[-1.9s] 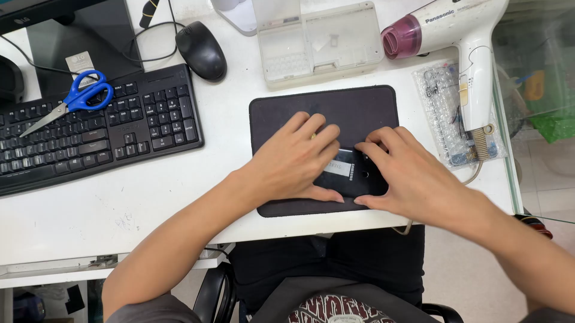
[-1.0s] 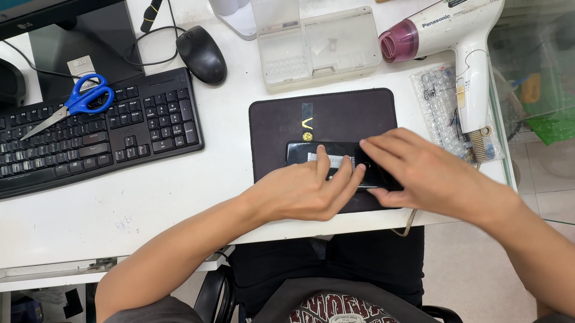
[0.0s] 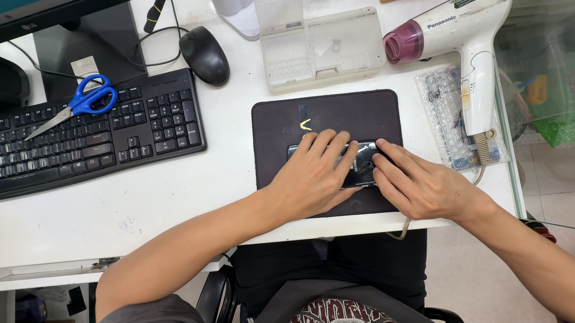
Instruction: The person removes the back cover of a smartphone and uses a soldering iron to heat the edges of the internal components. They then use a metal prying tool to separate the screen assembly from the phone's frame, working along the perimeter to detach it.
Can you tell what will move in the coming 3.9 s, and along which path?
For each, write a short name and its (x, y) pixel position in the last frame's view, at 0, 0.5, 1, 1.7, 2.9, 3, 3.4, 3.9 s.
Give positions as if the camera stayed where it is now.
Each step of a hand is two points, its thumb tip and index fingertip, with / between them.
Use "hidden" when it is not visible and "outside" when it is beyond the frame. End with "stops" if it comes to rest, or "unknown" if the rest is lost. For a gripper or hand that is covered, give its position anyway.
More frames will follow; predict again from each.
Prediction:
black phone back cover: (341, 165) (343, 164) (345, 165) (346, 163) (346, 158) (345, 157) (344, 156) (334, 153)
left hand: (354, 193)/(352, 144) (355, 192)/(353, 144) (356, 192)/(357, 139) (350, 187)/(350, 136) (352, 185)/(349, 128) (351, 181)/(349, 128) (347, 183)/(348, 126) (342, 177)/(343, 122)
right hand: (385, 174)/(384, 165) (384, 174)/(384, 166) (388, 174)/(387, 169) (374, 190)/(387, 143) (394, 168)/(393, 144) (395, 159)/(394, 143) (388, 165)/(386, 144) (388, 151)/(384, 142)

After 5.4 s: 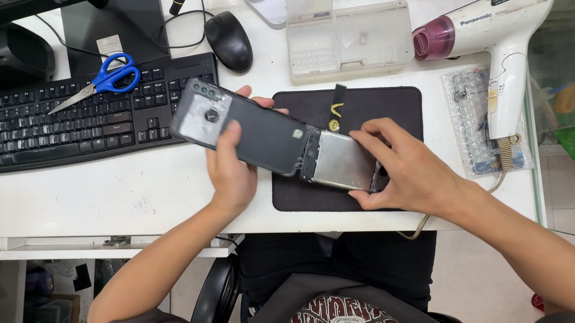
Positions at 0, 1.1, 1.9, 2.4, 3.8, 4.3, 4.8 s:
black phone back cover: (241, 127) (139, 119) (148, 123) stops
smartphone body with silver battery: (350, 162) (357, 159) (349, 182) (353, 186) (368, 187) (359, 178) (360, 186)
thin black and gold pry strip: (337, 108) (337, 108) (266, 87) (262, 122) stops
crinkled black film: hidden hidden hidden hidden hidden (393, 176) (399, 186)
left hand: (235, 123)/(246, 90) (119, 101)/(68, 85) (276, 76)/(278, 106) (300, 158)/(294, 138) (345, 188)/(341, 177) (321, 167)/(324, 171) (329, 178)/(330, 178)
right hand: (357, 196)/(355, 137) (363, 188)/(355, 129) (360, 204)/(349, 156) (362, 200)/(364, 160) (378, 188)/(374, 169) (427, 152)/(407, 129) (384, 175)/(386, 154)

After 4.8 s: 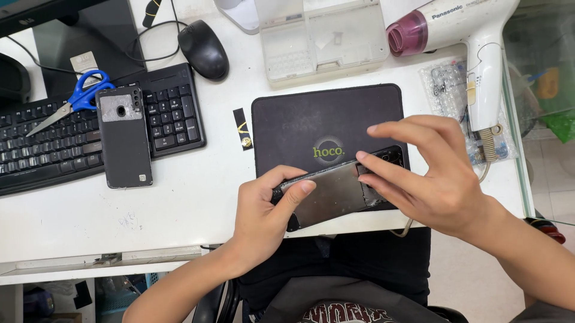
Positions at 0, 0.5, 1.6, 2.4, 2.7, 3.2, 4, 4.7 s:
smartphone body with silver battery: (341, 188) (344, 202) (336, 202) (333, 195) (304, 175) (311, 172) (340, 162) (348, 168)
crinkled black film: (379, 187) (385, 204) (383, 204) (396, 202) (447, 182) (318, 119) (229, 141) (229, 141)
left hand: (310, 183)/(313, 182) (315, 192)/(314, 190) (306, 193)/(307, 190) (302, 184)/(304, 183) (275, 167)/(276, 168) (290, 166)/(286, 158) (337, 191)/(330, 140) (348, 203)/(355, 139)
right hand: (364, 177)/(363, 156) (379, 197)/(377, 188) (395, 190)/(395, 194) (433, 184)/(426, 186) (454, 155)/(449, 158) (316, 117)/(318, 108) outside outside

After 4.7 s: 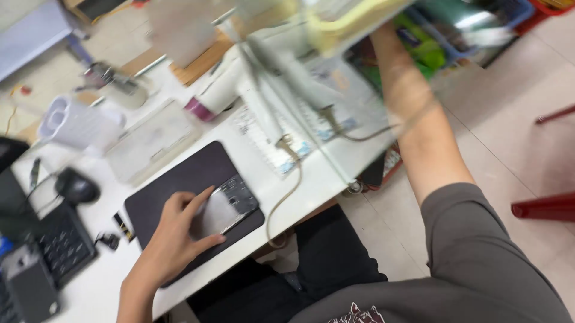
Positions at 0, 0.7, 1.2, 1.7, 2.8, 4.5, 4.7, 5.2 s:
smartphone body with silver battery: (216, 211) (207, 220) (201, 222) (198, 219) (199, 218) hidden (201, 219) (201, 220)
grey electric tool with metal rod: hidden hidden (361, 234) (287, 205) (306, 197) (300, 202) stops
left hand: (227, 239)/(214, 185) (214, 245)/(196, 197) (212, 244)/(195, 198) (211, 239)/(192, 196) (218, 236)/(194, 196) unknown

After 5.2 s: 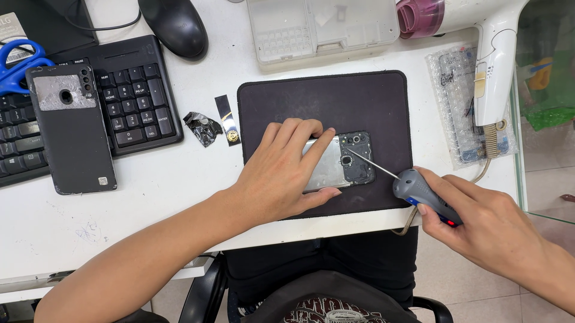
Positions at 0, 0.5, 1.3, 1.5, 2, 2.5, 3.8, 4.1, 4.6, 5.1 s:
grey electric tool with metal rod: (425, 196) (423, 192) (420, 198) (425, 196) (423, 194) (425, 195) (433, 204) (431, 209) stops
right hand: (416, 213)/(417, 166) (414, 210)/(415, 164) (412, 213)/(411, 167) (415, 212)/(413, 168) (414, 213)/(412, 167) (415, 212)/(415, 168) (424, 220)/(424, 178) (424, 224)/(424, 181) stops

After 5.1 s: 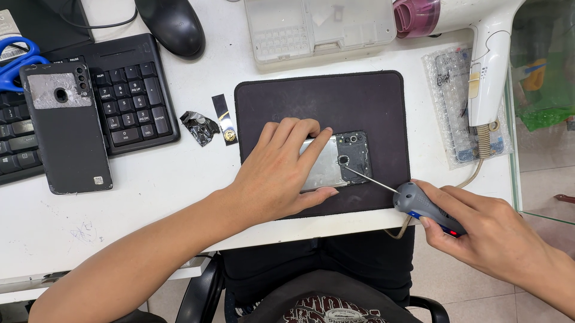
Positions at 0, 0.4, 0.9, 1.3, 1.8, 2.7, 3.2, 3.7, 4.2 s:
grey electric tool with metal rod: (427, 208) (426, 208) (423, 207) (421, 209) (421, 207) (429, 205) (429, 197) (414, 208) (393, 238)
left hand: (332, 197)/(324, 133) (332, 197)/(324, 133) (331, 196)/(323, 132) (331, 196)/(323, 133) (330, 196)/(323, 133) (321, 178)/(321, 176) (328, 167)/(327, 162) (335, 183)/(336, 192) (353, 217)/(361, 212)
right hand: (421, 225)/(419, 180) (420, 225)/(417, 180) (416, 223)/(413, 179) (415, 224)/(411, 180) (413, 223)/(410, 179) (428, 217)/(427, 181) (427, 207)/(424, 176) (418, 218)/(401, 185) (413, 248)/(376, 218)

